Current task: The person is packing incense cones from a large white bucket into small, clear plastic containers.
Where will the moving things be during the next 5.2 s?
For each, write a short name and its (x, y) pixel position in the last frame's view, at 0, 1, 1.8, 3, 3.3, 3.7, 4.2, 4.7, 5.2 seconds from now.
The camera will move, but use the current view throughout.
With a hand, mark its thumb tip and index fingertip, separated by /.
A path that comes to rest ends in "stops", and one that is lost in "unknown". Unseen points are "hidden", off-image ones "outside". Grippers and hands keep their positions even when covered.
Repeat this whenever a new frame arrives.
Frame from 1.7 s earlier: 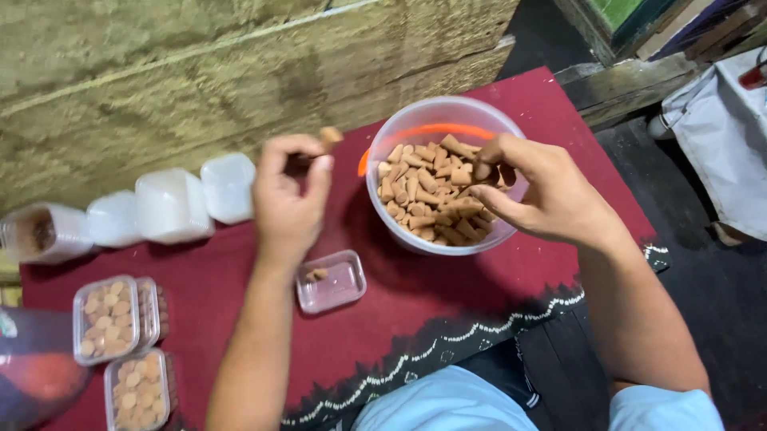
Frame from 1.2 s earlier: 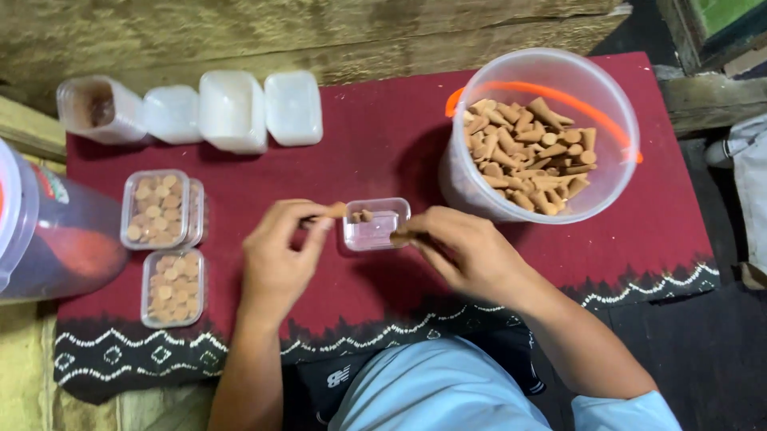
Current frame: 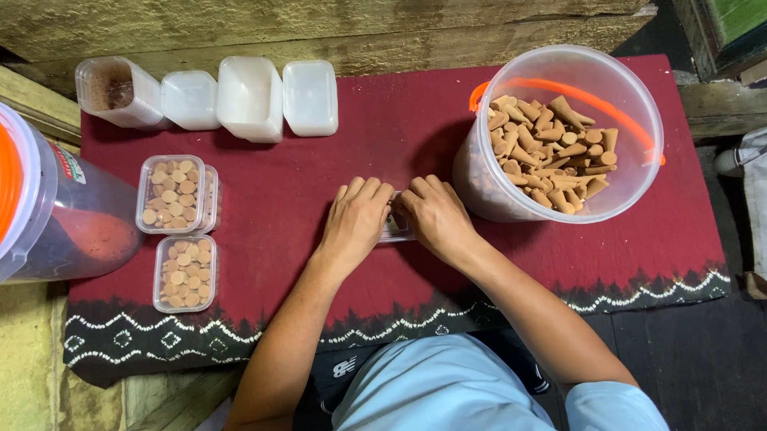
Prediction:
brown incense cone: hidden hidden (626, 89) (624, 91) (623, 92) (625, 92) (648, 93) (633, 92) (633, 86)
brown incense cone: hidden hidden hidden hidden hidden (584, 110) (590, 64) (582, 60) (470, 49)
left hand: (387, 211)/(386, 203) (521, 133)/(507, 131) (554, 152)/(560, 149) (526, 139)/(536, 132) (544, 136)/(549, 119) (576, 113)/(578, 99) (566, 70)/(577, 49) (573, 57)/(573, 33) (479, 49)/(480, 29)
right hand: (402, 209)/(408, 209) (554, 159)/(557, 154) (623, 99)/(635, 108) (620, 104)/(635, 116) (619, 106)/(635, 116) (620, 107)/(637, 118) (644, 105)/(663, 124) (618, 105)/(651, 91) (623, 99)/(644, 67)

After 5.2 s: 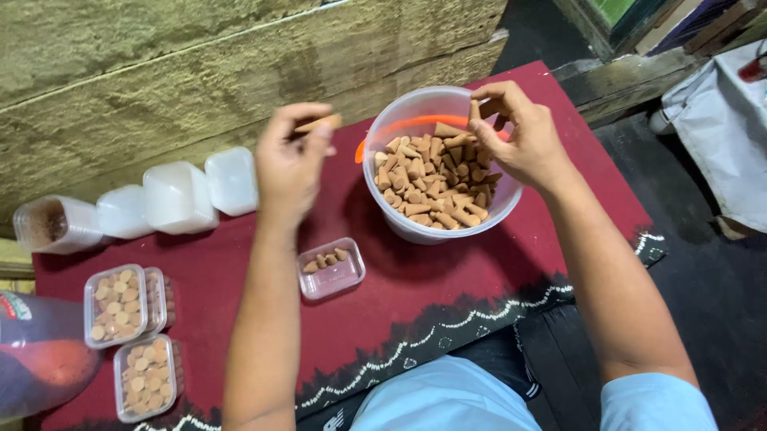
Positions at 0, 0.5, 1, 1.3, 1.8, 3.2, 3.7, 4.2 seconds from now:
brown incense cone: (475, 111) (451, 149) (320, 265) hidden hidden hidden hidden hidden
brown incense cone: (321, 123) (270, 265) hidden hidden hidden hidden hidden hidden
left hand: (327, 121)/(324, 106) (266, 269)/(274, 259) (307, 282)/(304, 279) (307, 283)/(303, 282) (307, 283)/(304, 278) (392, 173)/(386, 175) (376, 169)/(401, 149) (382, 168)/(398, 161)
right hand: (472, 123)/(476, 95) (466, 149)/(465, 146) (334, 277)/(332, 270) (327, 273)/(328, 270) (324, 276)/(327, 270) (467, 161)/(462, 148) (419, 149)/(412, 147) (468, 119)/(465, 116)

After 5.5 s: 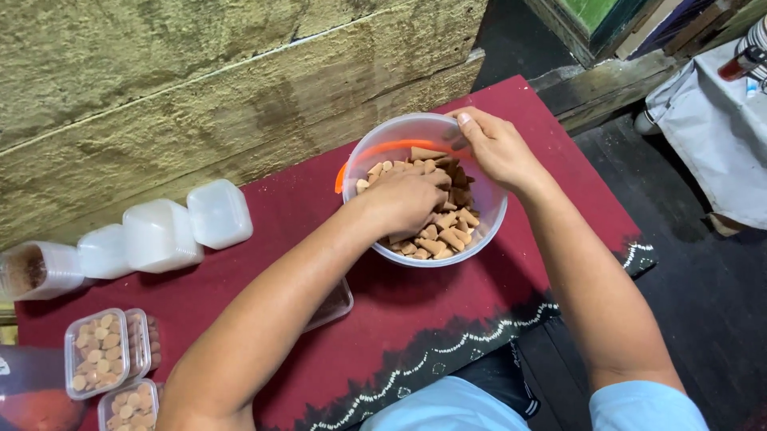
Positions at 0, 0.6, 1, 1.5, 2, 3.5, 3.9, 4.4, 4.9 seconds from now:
brown incense cone: hidden hidden hidden hidden (458, 178) (325, 291) stops
left hand: (434, 216)/(442, 204) (417, 176)/(435, 170) (403, 139)/(407, 129) (404, 142)/(406, 135) (405, 142)/(407, 133) (310, 309)/(312, 306) (318, 306)/(315, 303) (319, 305)/(317, 302) (310, 309)/(308, 302)
right hand: (461, 115)/(438, 118) (458, 118)/(440, 121) (459, 139)/(455, 124) (466, 184)/(470, 184) (464, 176)/(462, 165) (335, 303)/(336, 295) (334, 296)/(338, 287) stops

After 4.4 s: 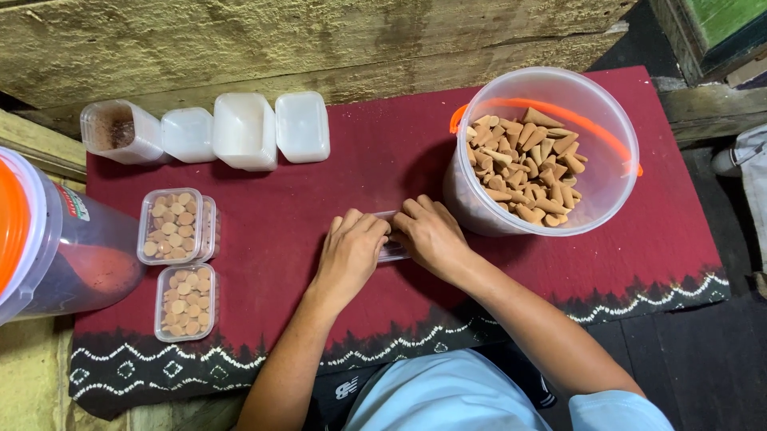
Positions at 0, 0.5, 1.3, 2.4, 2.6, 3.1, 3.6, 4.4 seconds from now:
left hand: (386, 241)/(384, 238) (380, 241)/(380, 234) (388, 232)/(418, 209) (475, 179)/(515, 168) (476, 178)/(512, 168) (483, 172)/(513, 156) (550, 196)/(558, 183) (539, 205)/(536, 187)
right hand: (396, 238)/(402, 231) (400, 238)/(412, 231) (654, 141)/(631, 129) (567, 146)/(569, 147) (569, 140)/(577, 129) (611, 112)/(614, 117) stops

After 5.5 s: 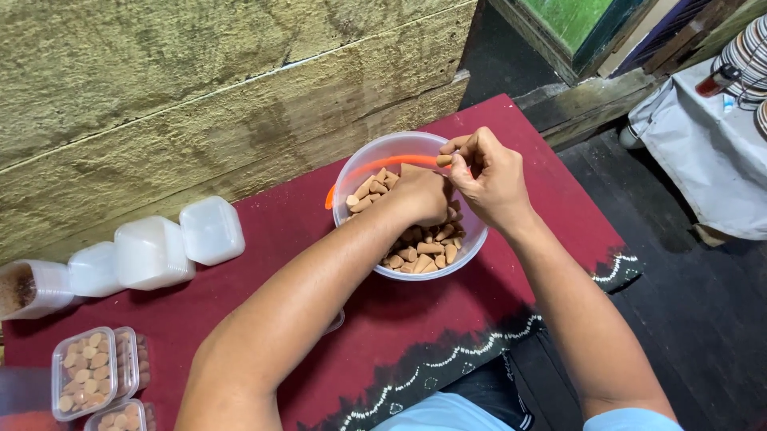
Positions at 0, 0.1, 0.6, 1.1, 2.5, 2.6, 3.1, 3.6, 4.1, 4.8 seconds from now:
brown incense cone: (445, 159) (445, 159) (447, 158) (426, 166) (294, 322) (295, 322) (291, 321) (284, 325) hidden hidden
brown incense cone: hidden hidden (416, 200) (263, 267) hidden hidden hidden hidden hidden hidden
left hand: (453, 215)/(443, 206) (451, 212)/(440, 204) (416, 206)/(420, 203) (252, 263)/(269, 252) (293, 336)/(288, 333) (294, 338)/(288, 334) (279, 340)/(273, 333) (269, 335)/(264, 333) (270, 319)/(288, 313) (376, 268)/(368, 261)
right hand: (454, 156)/(455, 161) (453, 155)/(455, 161) (455, 153)/(459, 158) (441, 164)/(438, 161) (304, 330)/(302, 327) (304, 332)/(303, 328) (302, 333)/(304, 327) (290, 337)/(294, 334) (410, 284)/(441, 302) (466, 175)/(460, 180)

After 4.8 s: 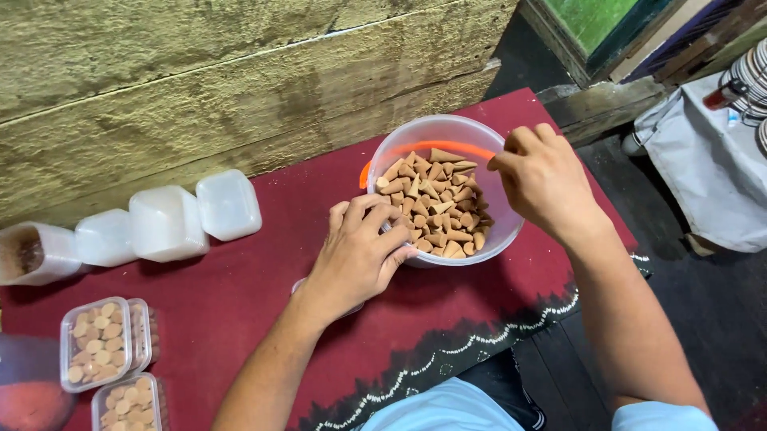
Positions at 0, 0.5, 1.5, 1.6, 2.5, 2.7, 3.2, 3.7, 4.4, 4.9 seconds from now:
brown incense cone: hidden hidden (475, 168) (472, 161) (483, 154) (483, 153) (480, 158) (477, 160) stops
left hand: (413, 251)/(403, 243) (414, 253)/(404, 245) (414, 253)/(402, 246) (412, 250)/(404, 243) (468, 191)/(469, 186) (471, 190)/(471, 184) (426, 168)/(432, 170) (425, 223)/(424, 218) (443, 193)/(451, 179) (462, 187)/(464, 178)
right hand: (503, 164)/(497, 169) (469, 171)/(483, 180) (497, 175)/(495, 167) (488, 177)/(490, 169) (493, 163)/(502, 161) (495, 162)/(504, 159) (492, 167)/(503, 165) stops

